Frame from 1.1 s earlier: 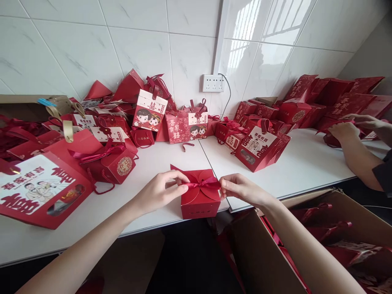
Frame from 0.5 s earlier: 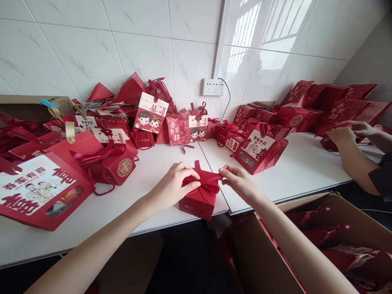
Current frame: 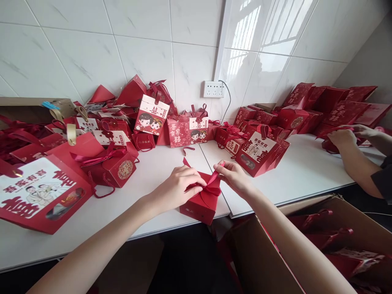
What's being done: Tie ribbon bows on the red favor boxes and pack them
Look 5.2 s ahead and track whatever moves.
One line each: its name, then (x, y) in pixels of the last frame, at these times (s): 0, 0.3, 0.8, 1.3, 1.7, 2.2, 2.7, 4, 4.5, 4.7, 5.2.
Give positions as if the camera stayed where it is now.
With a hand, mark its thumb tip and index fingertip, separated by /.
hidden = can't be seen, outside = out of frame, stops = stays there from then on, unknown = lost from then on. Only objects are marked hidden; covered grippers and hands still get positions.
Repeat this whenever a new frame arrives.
left hand: (201, 188)/(206, 188) (200, 188)/(209, 188) (199, 186)/(208, 189) (200, 187)/(207, 187) (199, 189)/(210, 189) (203, 189)/(211, 189) (203, 189)/(211, 188) (191, 187)/(179, 195) (191, 186)/(178, 193) (191, 181)/(185, 186) (205, 185)/(201, 189)
right hand: (214, 165)/(219, 173) (211, 166)/(216, 172) (210, 163)/(215, 169) (188, 172)/(187, 174) (197, 164)/(197, 157) (204, 157)/(207, 169) (207, 167)/(218, 171) (215, 185)/(225, 199) (218, 185)/(227, 197) (223, 178)/(221, 188) (223, 171)/(221, 176)

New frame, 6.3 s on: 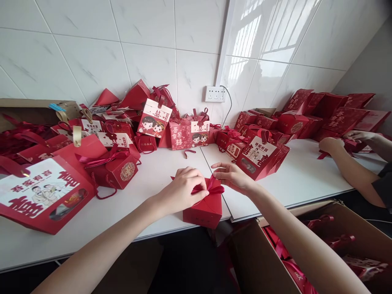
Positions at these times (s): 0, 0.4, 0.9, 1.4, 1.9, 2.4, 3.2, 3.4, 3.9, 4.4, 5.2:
left hand: (207, 192)/(203, 195) (207, 192)/(203, 194) (201, 187)/(201, 188) (203, 189)/(204, 192) (203, 189)/(204, 192) (204, 191)/(206, 191) (207, 193)/(216, 197) (207, 192)/(214, 199) (207, 193)/(210, 197) (208, 193)/(210, 200) (199, 194)/(187, 197)
right hand: (213, 175)/(212, 168) (211, 175)/(210, 169) (195, 176)/(191, 179) (196, 180)/(188, 185) (198, 170)/(204, 173) (222, 181)/(226, 188) (212, 166)/(215, 171) (211, 167)/(216, 172) (211, 168)/(215, 175) (209, 168)/(213, 173) (215, 200)/(230, 204)

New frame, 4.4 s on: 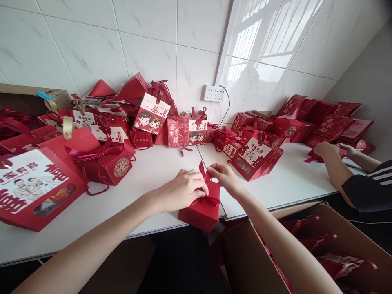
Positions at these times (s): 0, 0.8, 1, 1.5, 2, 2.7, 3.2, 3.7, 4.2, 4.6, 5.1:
red favor box with satin ribbon bow: (202, 208) (200, 203) (200, 204) (200, 205) (200, 205) (207, 205) (194, 182) (196, 183) (195, 186) stops
left hand: (204, 192)/(206, 198) (196, 192)/(183, 195) (194, 188)/(181, 196) (195, 188)/(178, 194) (193, 190)/(176, 194) (216, 221)/(216, 211) (169, 171)/(171, 171) (184, 175)/(178, 185) (183, 184)/(175, 197) (180, 190)/(179, 200) (178, 192)/(168, 201)
right hand: (206, 167)/(210, 172) (211, 199)/(225, 203) (215, 194)/(227, 207) (215, 191)/(223, 203) (217, 192)/(230, 202) (217, 185)/(215, 188) (216, 197)/(217, 208) (214, 182)/(210, 184) (208, 189)/(211, 205) (205, 197)/(210, 210) (196, 206)/(198, 219)

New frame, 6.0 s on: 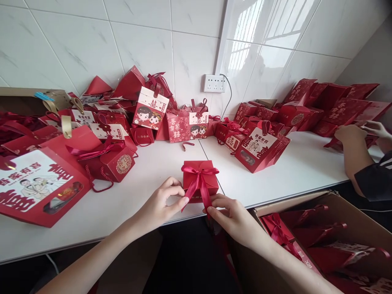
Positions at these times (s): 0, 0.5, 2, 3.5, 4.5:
red favor box with satin ribbon bow: (200, 180) (200, 182) (205, 179) (321, 216) outside
left hand: (187, 197)/(183, 206) (191, 205)/(187, 217) (196, 164)/(190, 172) (267, 184)/(265, 201) (287, 245)/(283, 252)
right hand: (207, 207)/(208, 221) (209, 209)/(209, 221) (207, 191)/(216, 155) (388, 235)/(337, 198) outside

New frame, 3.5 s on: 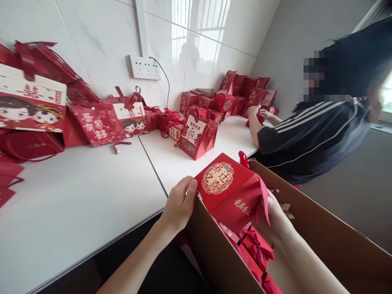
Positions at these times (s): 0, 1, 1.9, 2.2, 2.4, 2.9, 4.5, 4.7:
red favor box with satin ribbon bow: (230, 193) (306, 245) (287, 282) hidden hidden hidden hidden hidden
red favor box with gold emblem, ribbon and cord handle: outside outside outside outside outside outside (95, 181) (92, 180)
left hand: (193, 176)/(195, 191) (223, 220)/(222, 227) (223, 220)/(224, 226) (193, 193)/(195, 195) (128, 173)/(132, 179) (39, 165)/(45, 162) (65, 183)/(99, 165) unknown
right hand: (264, 193)/(243, 171) (313, 259)/(327, 236) (289, 230)/(282, 230) (214, 189)/(209, 189) (165, 183)/(164, 187) (93, 172)/(96, 178) (109, 163)/(105, 152) (108, 140)/(118, 147)

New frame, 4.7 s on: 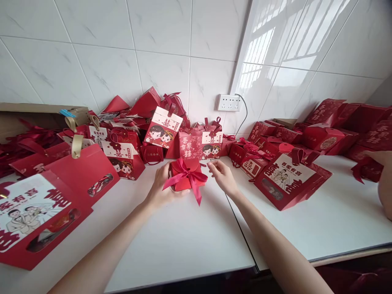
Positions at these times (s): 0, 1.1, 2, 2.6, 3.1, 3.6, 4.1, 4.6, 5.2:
red favor box with gold emblem, ribbon and cord handle: (194, 196) (186, 186) (184, 186) (184, 186) (183, 186) (178, 188) (175, 188) (177, 187) (181, 185)
right hand: (207, 163)/(207, 168) (200, 170)/(200, 188) (198, 175)/(204, 187) (198, 175)/(204, 187) (198, 175)/(204, 187) (212, 166)/(219, 176) (229, 161)/(238, 171) (236, 160)/(245, 170) (250, 159)/(252, 167)

